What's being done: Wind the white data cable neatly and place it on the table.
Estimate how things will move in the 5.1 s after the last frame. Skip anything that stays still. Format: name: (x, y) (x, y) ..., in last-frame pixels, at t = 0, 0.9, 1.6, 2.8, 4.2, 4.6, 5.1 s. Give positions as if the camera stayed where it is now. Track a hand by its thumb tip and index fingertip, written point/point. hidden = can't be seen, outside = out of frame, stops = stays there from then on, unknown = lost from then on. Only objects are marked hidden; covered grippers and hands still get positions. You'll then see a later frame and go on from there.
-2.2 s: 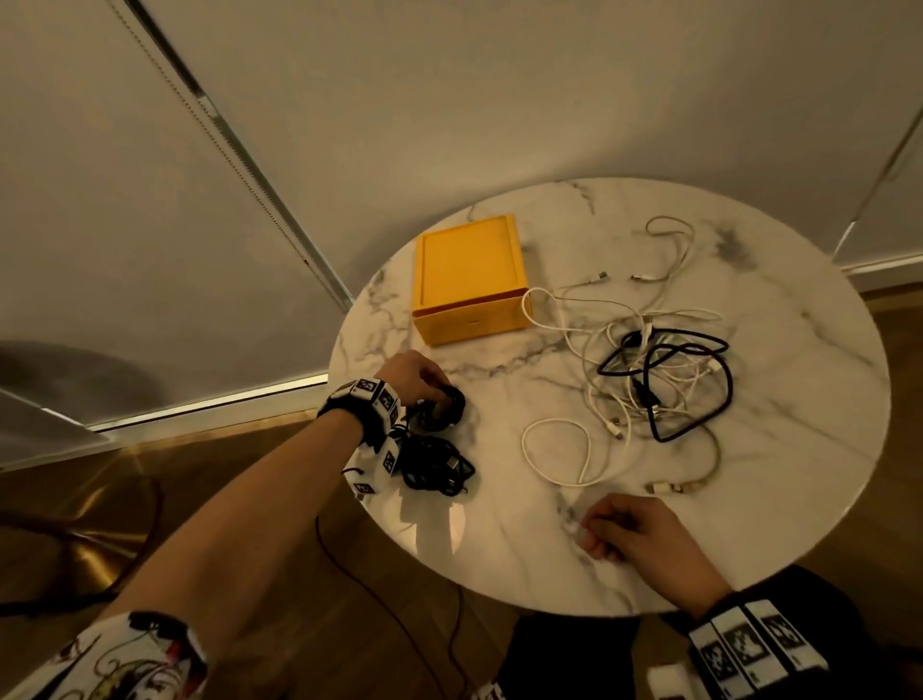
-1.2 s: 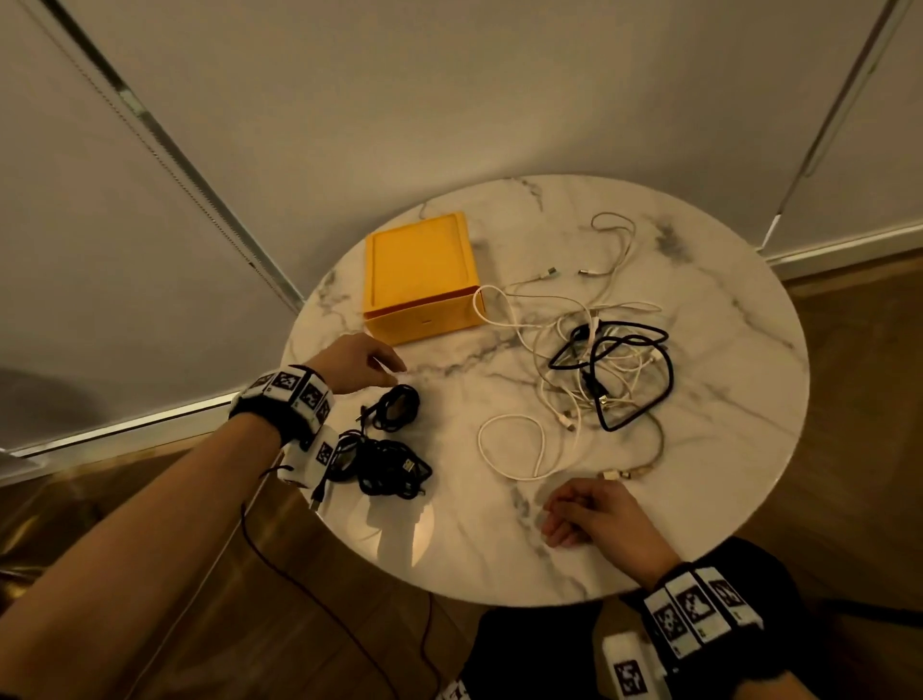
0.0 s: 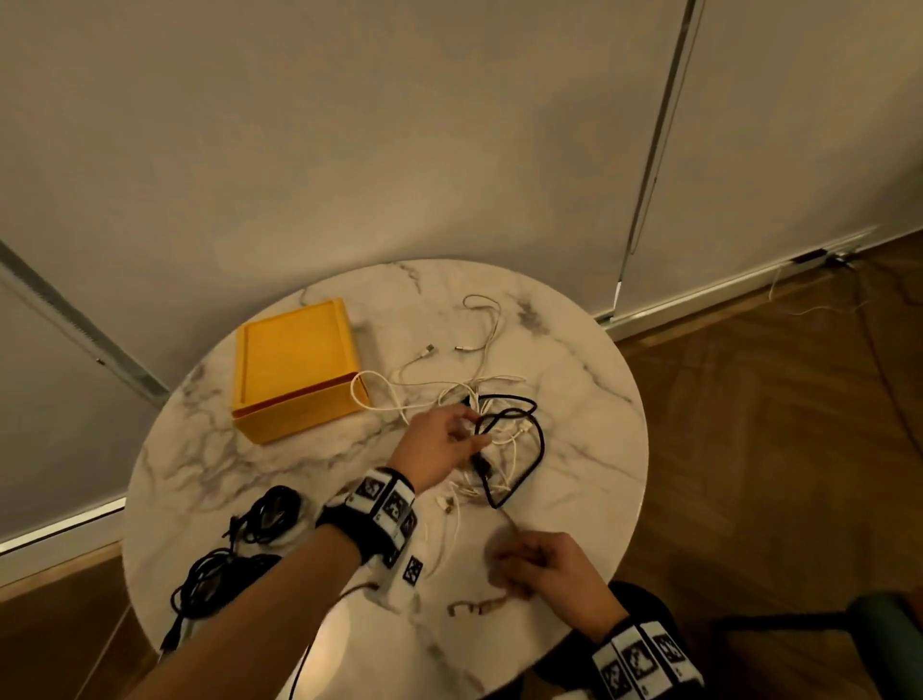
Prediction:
thin white data cable: (448, 531) (454, 591) (431, 549) (409, 530) (367, 509) (307, 475) (372, 550)
left hand: (490, 438)/(480, 422) (443, 599)/(451, 597) (391, 561)/(410, 569) (367, 517)/(391, 521) (346, 518)/(376, 533) (281, 439)/(307, 405) (366, 538)/(383, 551)
right hand: (502, 573)/(492, 564) (453, 551)/(449, 536) (461, 571)/(462, 576) (439, 488)/(438, 510) (389, 487)/(379, 537) (327, 531)/(352, 559) (360, 595)/(371, 609)

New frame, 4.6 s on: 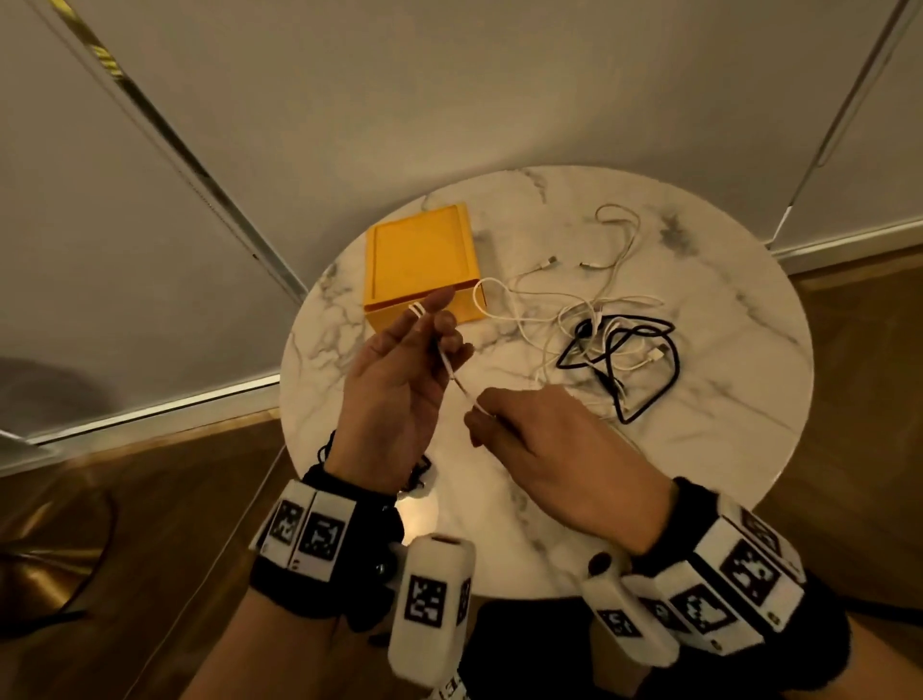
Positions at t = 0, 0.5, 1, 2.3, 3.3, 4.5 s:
thin white data cable: (444, 361) (501, 441) (539, 489) (484, 429) (545, 491) (553, 429)
left hand: (429, 319)/(451, 291) (498, 427)/(512, 442) (543, 474)/(578, 507) (465, 389)/(479, 376) (521, 487)/(535, 531) (562, 440)/(564, 458)
right hand: (468, 412)/(486, 442) (498, 473)/(505, 488) (569, 446)/(563, 434) (510, 512)/(486, 500) (565, 457)/(548, 454) (533, 509)/(529, 541)

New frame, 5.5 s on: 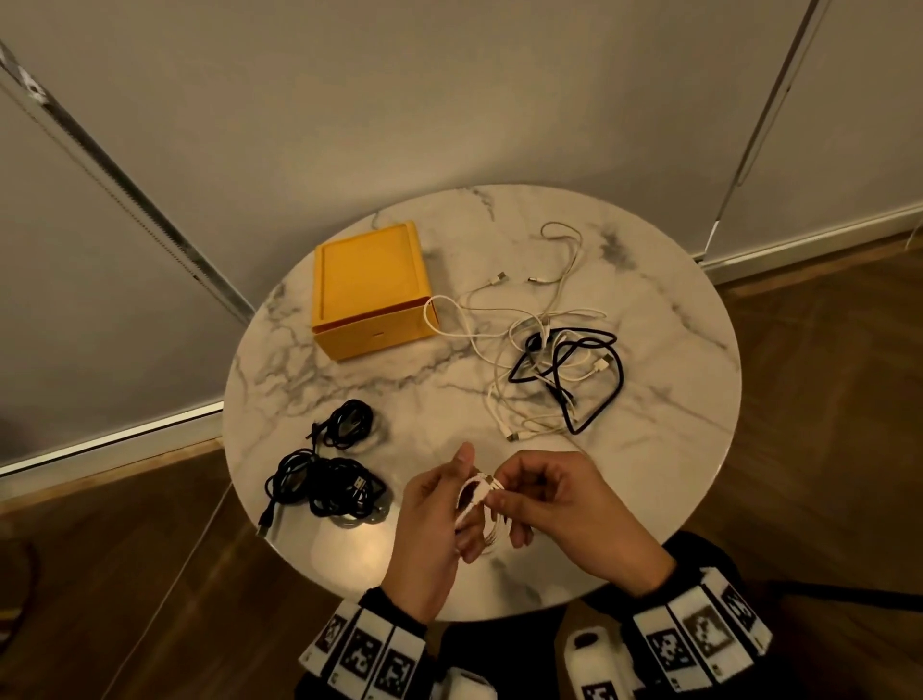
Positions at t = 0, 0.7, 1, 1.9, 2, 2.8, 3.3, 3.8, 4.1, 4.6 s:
thin white data cable: (483, 505) (484, 518) (478, 522) (434, 547) (437, 552) (458, 541) (459, 551) (442, 537) (441, 539) (387, 499)
left hand: (466, 446)/(474, 501) (465, 486)/(480, 480) (474, 502)/(446, 532) (425, 498)/(448, 503) (426, 510)/(444, 501) (455, 513)/(463, 486) (459, 519)/(458, 520) (449, 522)/(455, 494) (443, 513)/(445, 508) (382, 470)/(390, 467)
right hand: (487, 495)/(491, 498) (502, 492)/(500, 501) (497, 492)/(500, 503) (447, 522)/(449, 532) (446, 526)/(448, 535) (470, 520)/(474, 531) (473, 525)/(474, 531) (455, 525)/(458, 531) (454, 523)/(457, 529) (409, 486)/(409, 488)

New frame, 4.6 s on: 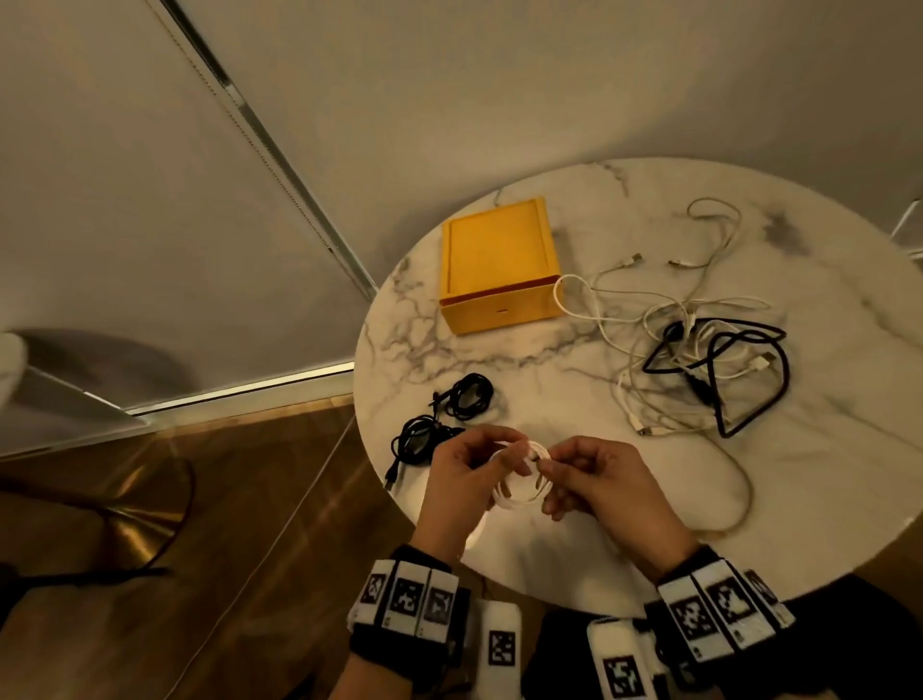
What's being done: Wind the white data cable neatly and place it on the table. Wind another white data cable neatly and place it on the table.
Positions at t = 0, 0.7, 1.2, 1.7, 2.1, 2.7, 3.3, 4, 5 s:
thin white data cable: (521, 475) (514, 486) (388, 391) (412, 405) (410, 399) (569, 446) (580, 454) stops
thick off-white data cable: (728, 456) (728, 456) (728, 456) (728, 456) (728, 456) (728, 456) (730, 455) (780, 130) (826, 204)
left hand: (516, 445)/(524, 443) (501, 459)/(503, 461) (381, 377)/(381, 377) (401, 394)/(401, 390) (398, 394)/(392, 393) (560, 425)/(559, 418) (639, 372)/(626, 358) outside (922, 110)/outside
right hand: (542, 466)/(540, 467) (538, 474)/(541, 479) (571, 499)/(570, 513) (576, 503)/(571, 513) (582, 504)/(574, 513) (593, 506)/(580, 513) (748, 493)/(761, 492) (756, 490)/(766, 510) (760, 269)/(768, 265)

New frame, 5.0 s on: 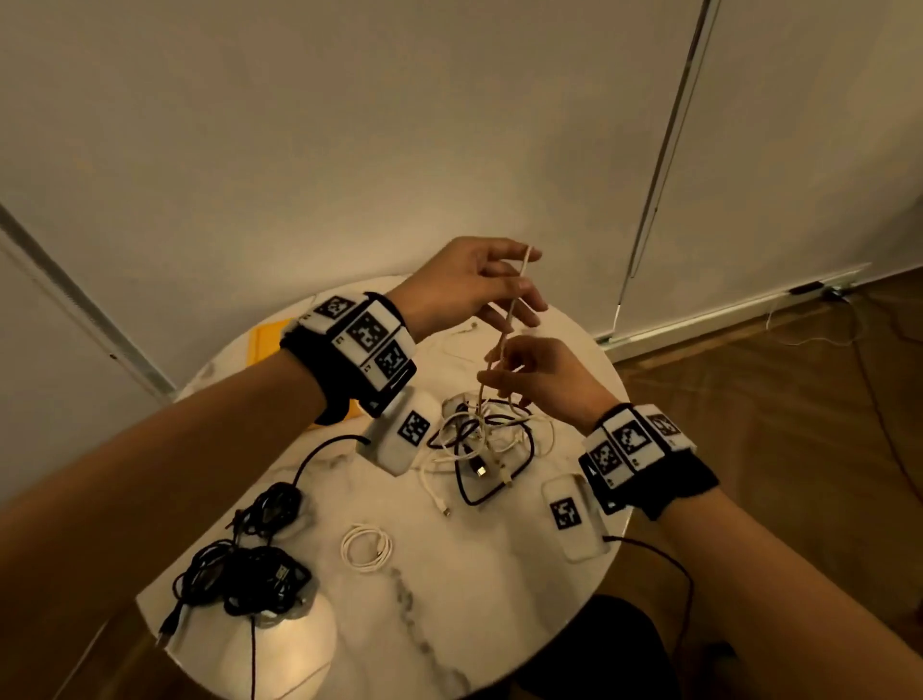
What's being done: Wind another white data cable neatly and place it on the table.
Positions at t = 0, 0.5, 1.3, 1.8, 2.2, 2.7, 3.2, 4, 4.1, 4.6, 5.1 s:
thick off-white data cable: (505, 329) (613, 236) (607, 274) (665, 254) (648, 253) (662, 345) (605, 407) (531, 546) (544, 548) (482, 587) (442, 502)
left hand: (527, 281)/(538, 253) (490, 400)/(486, 416) (516, 380)/(511, 378) (481, 416)/(474, 414) (532, 348)/(524, 328) (482, 441)/(483, 430) (332, 426)/(325, 420) (364, 476)/(353, 519) (378, 499)/(371, 531) (406, 527)/(400, 545) (405, 550)/(420, 556)
right hand: (480, 372)/(489, 368) (578, 240)/(566, 247) (607, 263)/(595, 278) (677, 235)/(661, 249) (658, 237)/(639, 245) (741, 319)/(719, 320) (773, 362)/(754, 377) (598, 496)/(590, 514) (621, 509)/(614, 529) (581, 529)/(608, 553) (457, 503)/(446, 500)

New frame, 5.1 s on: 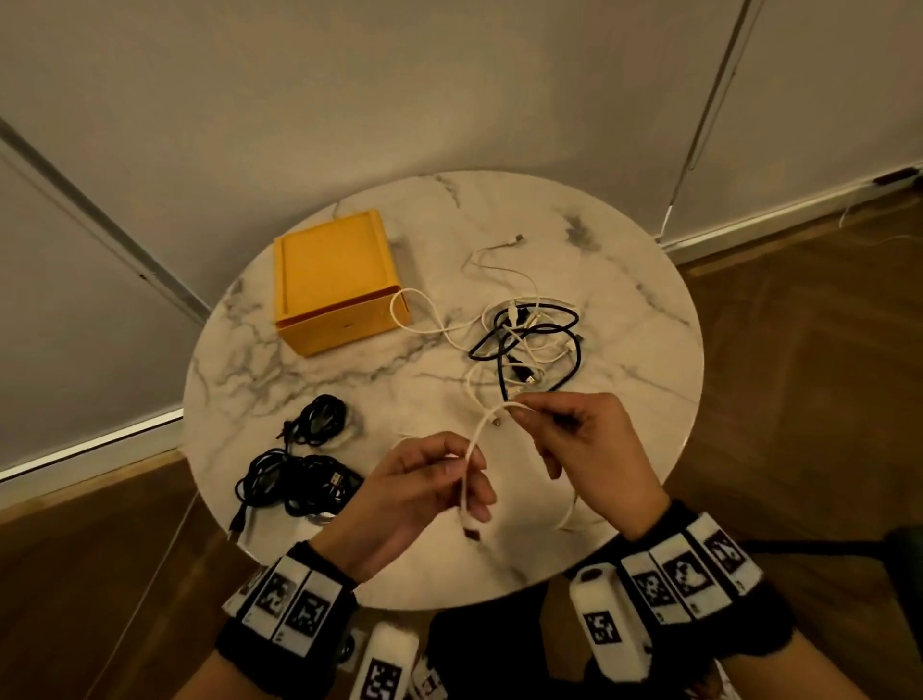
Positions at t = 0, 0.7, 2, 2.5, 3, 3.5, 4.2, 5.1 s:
thick off-white data cable: (498, 411) (454, 445) (478, 548) (440, 522) (396, 483) (440, 558) (480, 573) (418, 508)
left hand: (466, 459)/(482, 465) (467, 511)/(501, 474) (489, 531)/(520, 566) (420, 484)/(438, 522) (377, 437)/(415, 413) (450, 506)/(476, 483) (481, 540)/(493, 612) (407, 472)/(454, 464)
right hand: (516, 412)/(504, 409) (470, 422)/(456, 392) (470, 495)/(492, 488) (469, 471)/(486, 540) (437, 550)/(444, 566) (440, 631)/(478, 634) (477, 580)/(488, 582) (432, 534)/(442, 571)

